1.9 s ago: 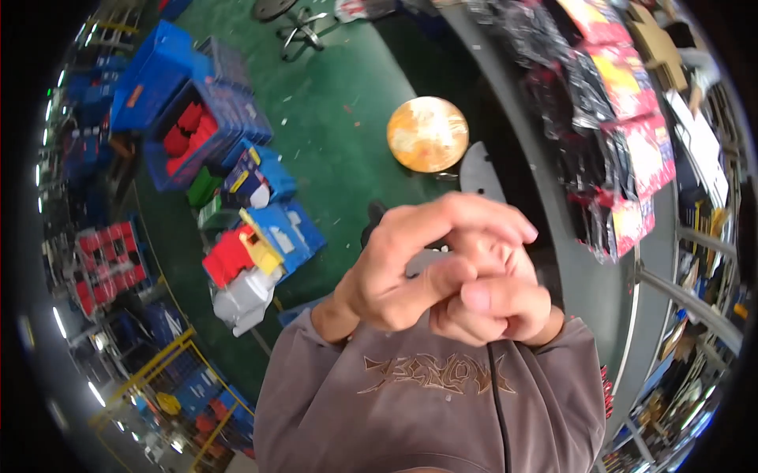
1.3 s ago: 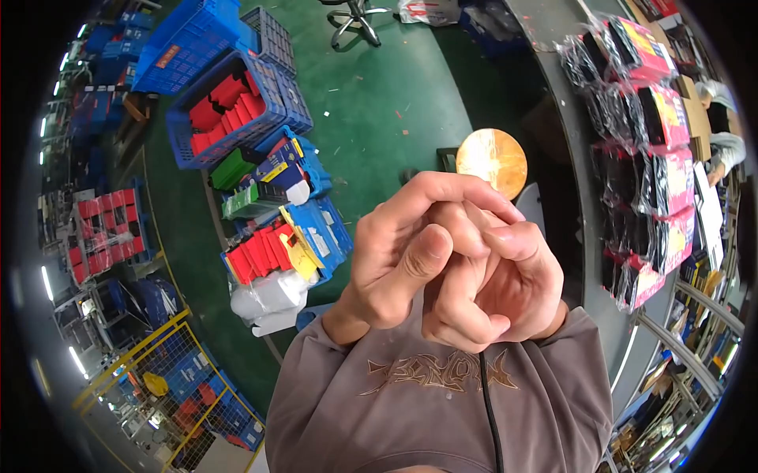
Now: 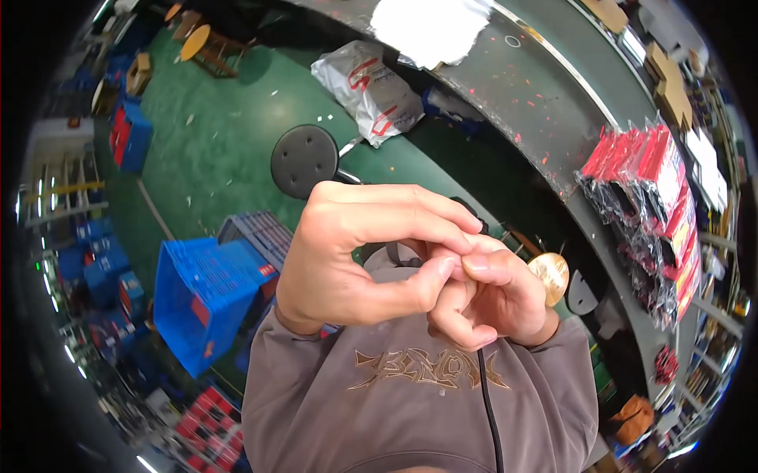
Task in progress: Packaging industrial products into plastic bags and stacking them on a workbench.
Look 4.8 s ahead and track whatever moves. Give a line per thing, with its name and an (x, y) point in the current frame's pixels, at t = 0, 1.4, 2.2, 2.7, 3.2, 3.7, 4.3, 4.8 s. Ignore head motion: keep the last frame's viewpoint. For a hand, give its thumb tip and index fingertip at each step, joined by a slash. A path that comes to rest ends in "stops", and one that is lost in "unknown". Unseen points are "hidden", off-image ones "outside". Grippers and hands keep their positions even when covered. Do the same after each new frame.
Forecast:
clear plastic bag: hidden (436, 19) (511, 62) (537, 102) (535, 96) (541, 87) (547, 72) (535, 67)
left hand: (446, 253)/(464, 235) (439, 32)/(426, 35) (510, 72)/(502, 71) (513, 76)/(511, 79) (520, 69)/(514, 74) (522, 64)/(521, 84) (520, 44)/(528, 50) (498, 26)/(492, 36)
right hand: (472, 244)/(419, 283) (536, 155)/(531, 156) (527, 91)/(522, 91) (538, 127)/(535, 127) (557, 96)/(550, 100) (569, 87)/(563, 92) (589, 94)/(579, 90) (597, 99)/(587, 98)

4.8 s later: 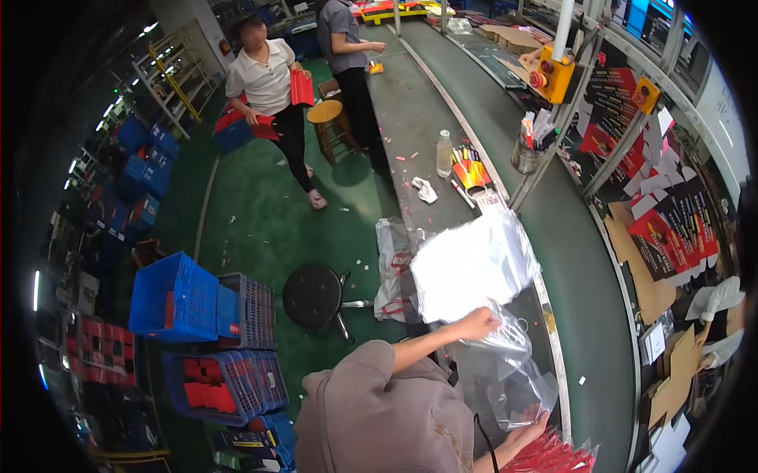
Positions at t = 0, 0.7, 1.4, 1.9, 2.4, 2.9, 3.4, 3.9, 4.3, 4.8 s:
clear plastic bag: (507, 369) (496, 383) (482, 359) (500, 383) (520, 387) (515, 390) (492, 363) (473, 362) (491, 381) (481, 363)
left hand: (498, 324)/(488, 329) (508, 345)/(506, 343) (506, 384)/(498, 377) (497, 359)/(492, 362) (508, 363)/(503, 366) (519, 354)/(512, 355) (513, 399)/(506, 400) (514, 392)/(494, 386) (515, 361)/(495, 371) (504, 357)/(483, 370)
right hand: (548, 412)/(543, 405) (523, 427)/(519, 421) (493, 382)/(498, 382) (512, 413)/(509, 410) (532, 420)/(524, 416) (531, 418)/(525, 412) (509, 406)/(515, 405) (503, 397)/(505, 397) (519, 405)/(520, 404) (476, 380)/(500, 370)

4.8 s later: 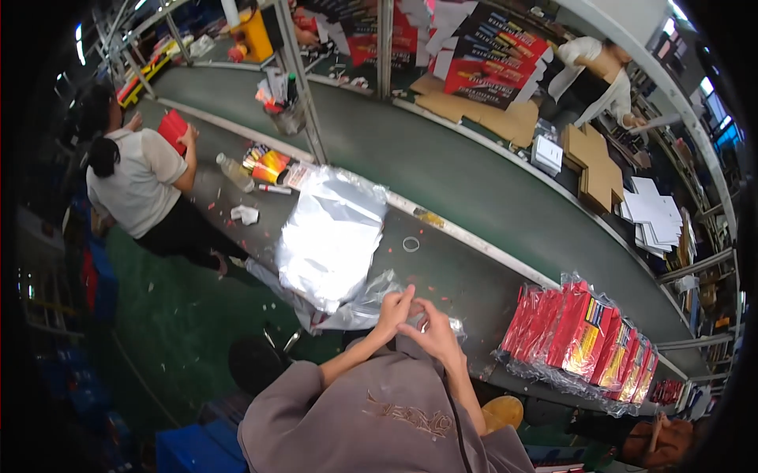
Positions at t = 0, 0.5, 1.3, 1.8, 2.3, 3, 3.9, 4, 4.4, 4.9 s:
clear plastic bag: (397, 310) (399, 328) (435, 338) (417, 331) (418, 354) (437, 348) (426, 335) stops
left hand: (412, 287)/(407, 311) (428, 294)/(410, 308) (408, 286)/(397, 301) (378, 282)/(381, 283) (420, 334)/(430, 321) (382, 261)/(387, 240) (391, 301)/(391, 282) stops
right hand: (403, 328)/(416, 301) (417, 332)/(429, 334) (517, 315)/(510, 327) (471, 338)/(467, 341) (487, 360)/(478, 373) (485, 361)/(476, 364) (455, 343)/(451, 341) (454, 343)/(449, 343) (449, 349)/(442, 349) (453, 352)/(448, 353)

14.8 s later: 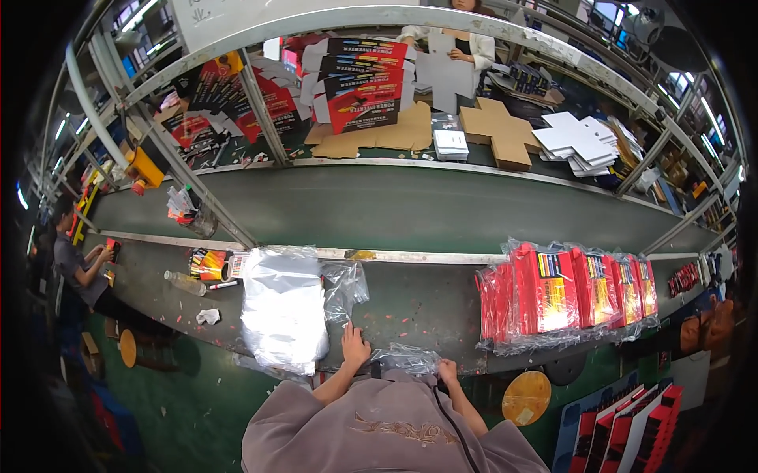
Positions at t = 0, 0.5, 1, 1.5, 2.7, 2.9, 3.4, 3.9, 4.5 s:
clear plastic bag: (407, 359) (411, 359) (411, 356) (404, 343) (391, 361) (388, 359) (396, 352) (403, 357) (404, 357)
clear plastic bag: (345, 291) (345, 291) (345, 291) (345, 291) (296, 312) (291, 299) (365, 302) (369, 323) (367, 324)
left hand: (365, 342)/(360, 330) (367, 341)/(360, 328) (366, 341)/(358, 326) (381, 330)/(370, 322) (331, 330)/(312, 330) (319, 309)/(281, 303) (372, 319)/(367, 309) (374, 344)/(374, 330) (370, 344)/(371, 333)
right hand: (440, 361)/(435, 364) (440, 361)/(437, 363) (444, 359)/(439, 362) (430, 334)/(423, 337) (418, 344)/(416, 349) (417, 349)/(414, 353) (427, 345)/(423, 348) (430, 354)/(428, 359) (432, 357)/(430, 358)

